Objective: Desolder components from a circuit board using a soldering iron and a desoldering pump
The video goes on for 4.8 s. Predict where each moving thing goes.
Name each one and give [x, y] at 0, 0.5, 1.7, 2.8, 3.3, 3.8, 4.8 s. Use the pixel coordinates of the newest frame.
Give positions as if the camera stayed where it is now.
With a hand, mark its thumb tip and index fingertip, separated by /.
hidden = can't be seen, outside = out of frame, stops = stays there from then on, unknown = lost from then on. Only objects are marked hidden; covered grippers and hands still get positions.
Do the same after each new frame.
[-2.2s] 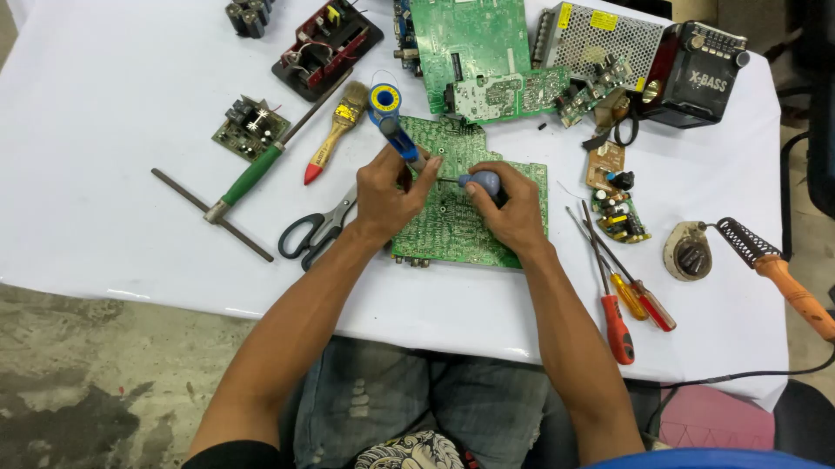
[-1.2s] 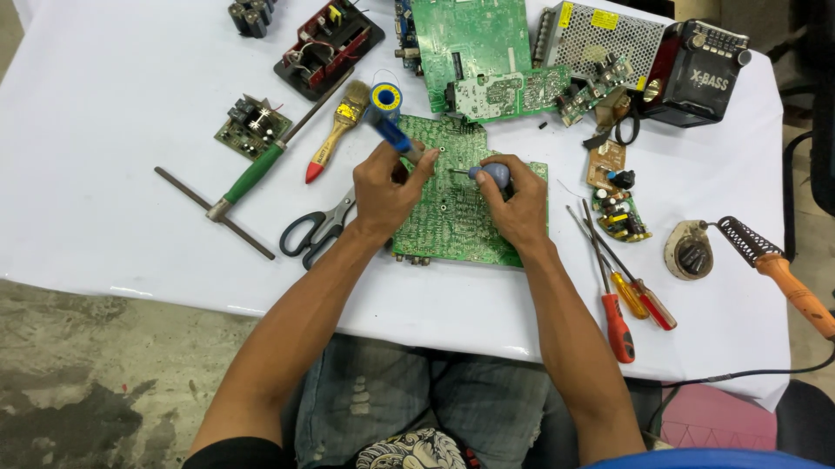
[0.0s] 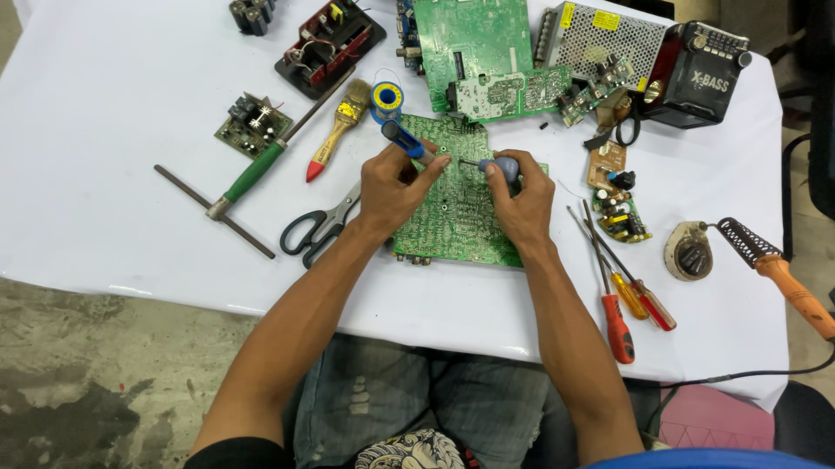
blue and grey desoldering pump: [411, 146] [413, 150] [417, 151] [427, 146] [427, 156] stops
blue-handled soldering iron: [500, 168] [491, 175] [504, 173] [495, 186] [499, 183] [511, 177] [509, 173]
left hand: [444, 159]/[435, 150] [446, 162]/[436, 151] [451, 166]/[438, 164] [456, 174]/[440, 169] [457, 178]/[448, 167] stops
right hand: [492, 167]/[498, 158] [482, 173]/[486, 162] [492, 170]/[499, 165] [480, 183]/[482, 176] [486, 179]/[487, 178] [501, 171]/[500, 171] [501, 168]/[502, 166]

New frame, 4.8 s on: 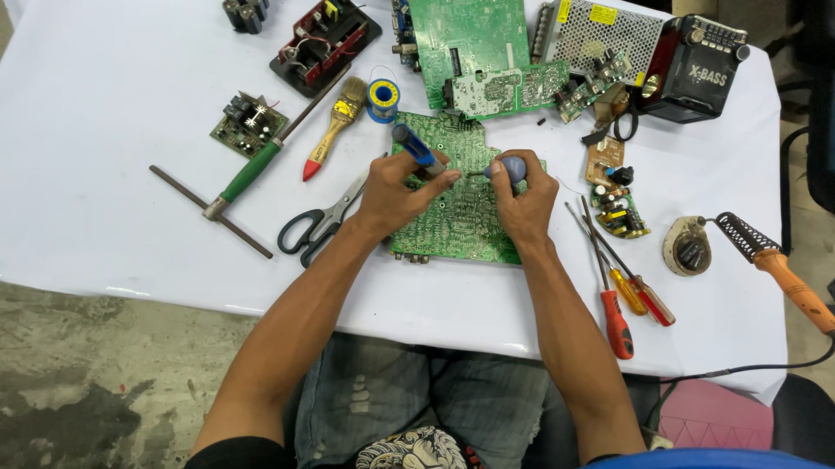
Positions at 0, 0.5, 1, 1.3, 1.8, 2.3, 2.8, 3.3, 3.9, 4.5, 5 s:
blue and grey desoldering pump: [419, 151] [417, 152] [413, 157] [416, 156] [409, 153] [418, 155] [416, 148] [414, 150] [420, 155] [406, 137] [405, 141]
blue-handled soldering iron: [508, 169] [509, 162] [500, 166] [504, 163] [514, 165] [501, 173] [502, 164] [504, 172] [500, 172] [480, 173] [486, 171]
left hand: [455, 175]/[446, 162] [451, 168]/[441, 160] [446, 160]/[438, 149] [448, 164]/[440, 151] [445, 158]/[434, 147] [449, 163]/[443, 153] [447, 163]/[438, 151] [450, 164]/[441, 156] [451, 166]/[443, 163] [442, 154]/[430, 148] [440, 153]/[427, 145]
right hand: [499, 165]/[500, 162] [498, 159]/[503, 152] [489, 164]/[493, 155] [493, 162]/[498, 155] [507, 159]/[509, 156] [489, 167]/[489, 164] [490, 162]/[497, 150] [496, 164]/[496, 164] [491, 166]/[494, 162] [467, 176]/[471, 157] [475, 173]/[480, 156]

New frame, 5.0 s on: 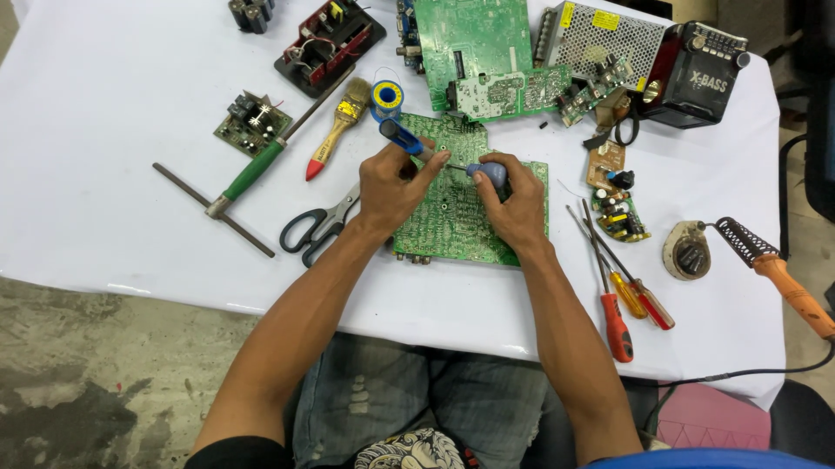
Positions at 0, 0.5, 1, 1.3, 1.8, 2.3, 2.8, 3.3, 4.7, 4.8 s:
blue and grey desoldering pump: [408, 142] [407, 133] [417, 133] [401, 136] [415, 141] [415, 142] [422, 145] [428, 147] [431, 161] [432, 154]
blue-handled soldering iron: [488, 173] [492, 176] [488, 180] [495, 173] [490, 172] [489, 178] [500, 178] [497, 186] [505, 184] [509, 179]
left hand: [443, 155]/[430, 147] [444, 155]/[430, 149] [449, 163]/[433, 163] [445, 152]/[430, 149] [448, 157]/[435, 147] [446, 156]/[434, 148] [454, 165]/[442, 157] [458, 170]/[444, 164] [463, 181]/[457, 168] [462, 185]/[455, 170]
right hand: [478, 175]/[483, 159] [482, 176]/[484, 162] [474, 181]/[477, 169] [486, 172]/[489, 163] [481, 172]/[486, 159] [474, 182]/[477, 167] [490, 174]/[490, 167] [481, 184]/[481, 177] [491, 179]/[491, 179] [496, 175]/[496, 175]

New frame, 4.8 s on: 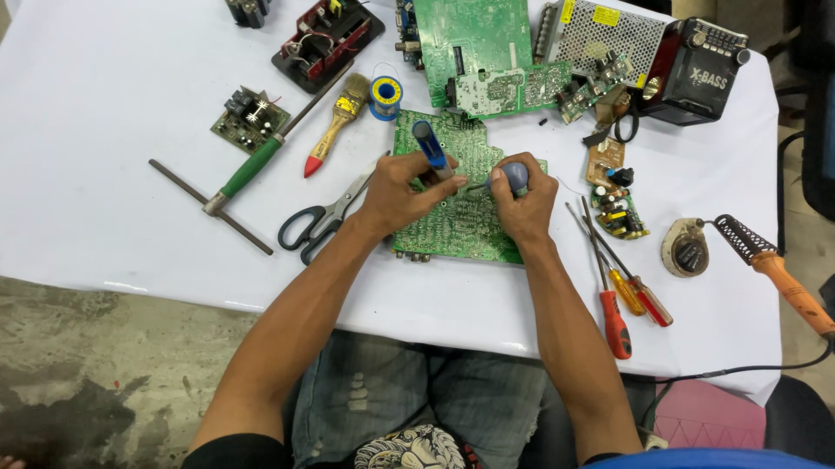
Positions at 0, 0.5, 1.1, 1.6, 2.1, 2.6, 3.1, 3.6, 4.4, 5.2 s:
blue and grey desoldering pump: [432, 151] [430, 151] [431, 153] [430, 155] [412, 137] [405, 126] [411, 137] [396, 130] [397, 125] [419, 135]
blue-handled soldering iron: [509, 176] [503, 175] [496, 179] [504, 182] [490, 184] [488, 180] [481, 182] [484, 176] stops
left hand: [462, 182]/[455, 167] [464, 183]/[459, 168] [464, 180]/[457, 168] [463, 176]/[454, 164] [446, 152]/[431, 147] [441, 145]/[422, 150] [443, 146]/[426, 145] [427, 136]/[412, 132] [427, 136]/[409, 135] [447, 153]/[429, 152]
right hand: [496, 172]/[496, 172] [489, 171]/[490, 167] [479, 176]/[482, 168] [486, 179]/[486, 175] [472, 185]/[473, 173] [472, 180]/[473, 167] [464, 188]/[467, 171] [468, 181]/[474, 164] stops

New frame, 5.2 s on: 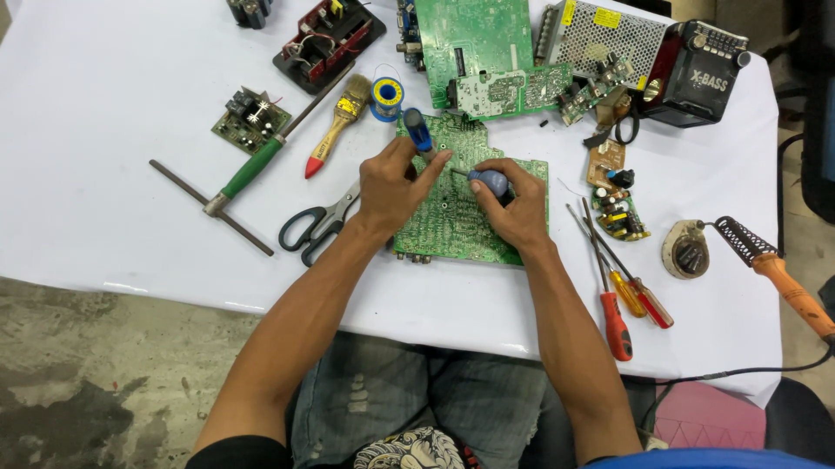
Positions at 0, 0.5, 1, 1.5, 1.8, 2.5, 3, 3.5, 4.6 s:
blue and grey desoldering pump: [420, 135] [433, 148] [424, 140] [420, 153] [415, 169] [416, 161] stops
blue-handled soldering iron: [489, 181] [505, 174] [511, 173] [508, 171] [510, 168] [485, 169] [488, 165] [494, 163] [481, 166]
left hand: [449, 154]/[430, 153] [462, 174]/[450, 162] [459, 168]/[446, 158] [455, 169]/[449, 156] [456, 160]/[453, 145] [450, 155]/[440, 141] [447, 153]/[436, 142] stops
right hand: [471, 182]/[475, 168] [490, 170]/[490, 164] [501, 165]/[500, 164] [491, 165]/[498, 161] [498, 160]/[501, 156] [474, 176]/[478, 149] [477, 174]/[483, 147] [482, 172]/[489, 146] [470, 178]/[477, 145]

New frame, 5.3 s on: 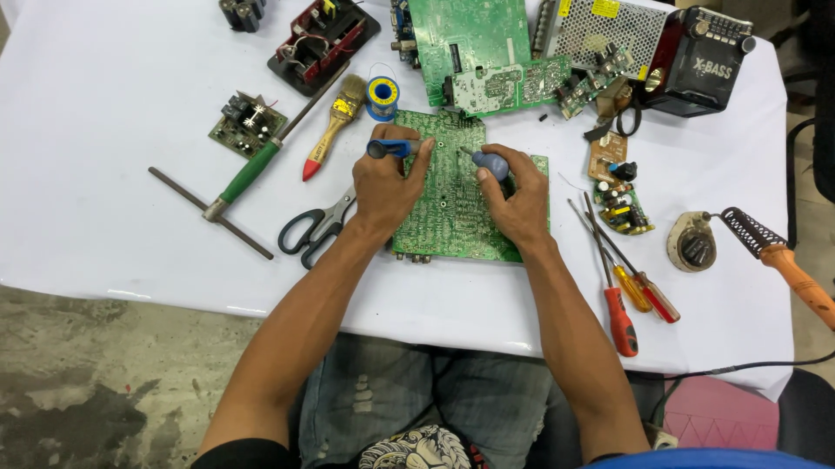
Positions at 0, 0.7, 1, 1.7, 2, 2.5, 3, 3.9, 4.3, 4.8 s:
blue and grey desoldering pump: [397, 149] [390, 138] [393, 136] [411, 141] [408, 139] [408, 154] [411, 160] [413, 150] [406, 145] [394, 140]
blue-handled soldering iron: [489, 163] [478, 180] [477, 180] [483, 178] [486, 181] [496, 183] [510, 170] [511, 161] [509, 167] [490, 186]
left hand: [430, 140]/[416, 141] [428, 139]/[414, 145] [431, 140]/[414, 147] [450, 158]/[432, 165] [449, 157]/[431, 163] [451, 161]/[438, 162] [454, 161]/[439, 162] [456, 163]/[440, 157] [451, 160]/[436, 155] [439, 148]/[423, 147]
right hand: [482, 170]/[483, 148] [467, 188]/[466, 167] [466, 191]/[464, 168] [475, 183]/[473, 164] [477, 184]/[472, 170] [484, 179]/[478, 172] [501, 167]/[499, 163] [499, 159]/[505, 151] [499, 163]/[501, 156] [478, 184]/[475, 171]

